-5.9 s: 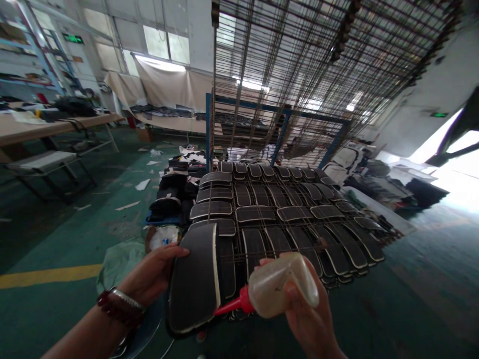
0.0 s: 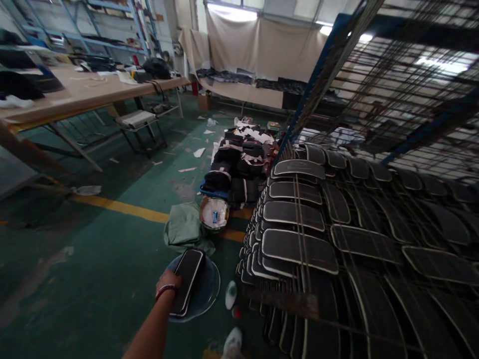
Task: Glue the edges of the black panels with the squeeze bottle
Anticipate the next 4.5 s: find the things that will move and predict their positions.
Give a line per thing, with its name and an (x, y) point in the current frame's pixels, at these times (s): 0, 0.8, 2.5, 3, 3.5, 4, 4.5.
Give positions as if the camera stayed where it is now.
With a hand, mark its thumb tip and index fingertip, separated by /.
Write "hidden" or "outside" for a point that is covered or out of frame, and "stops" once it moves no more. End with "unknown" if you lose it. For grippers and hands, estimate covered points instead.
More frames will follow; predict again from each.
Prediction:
black panel with white edging: (186, 280) (225, 280) outside outside outside hidden hidden
left hand: (182, 274)/(177, 273) (216, 280)/(215, 259) outside outside outside unknown

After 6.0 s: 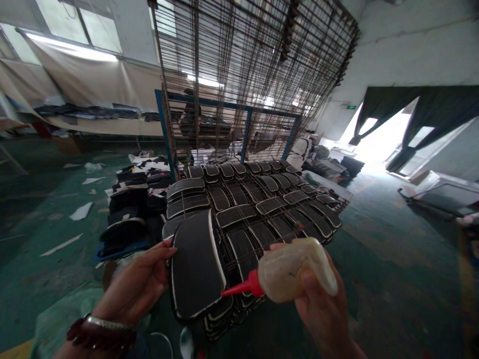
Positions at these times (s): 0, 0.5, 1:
squeeze glue bottle with red nozzle: (289, 272) (294, 262) (274, 274)
black panel with white edging: (196, 263) (203, 246) (202, 245)
right hand: (303, 269)/(296, 242) (311, 266)/(306, 243) (291, 279)/(287, 254)

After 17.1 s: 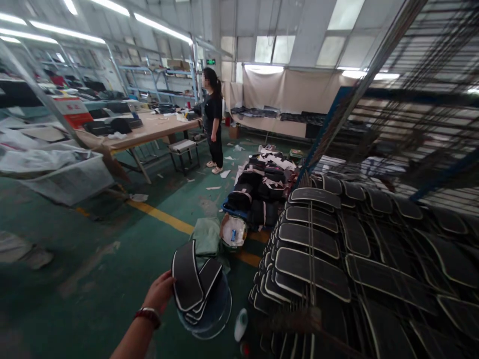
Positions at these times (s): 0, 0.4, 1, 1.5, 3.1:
black panel with white edging: (186, 276) outside outside outside outside
left hand: (182, 271)/(185, 269) outside/(309, 345) outside outside outside

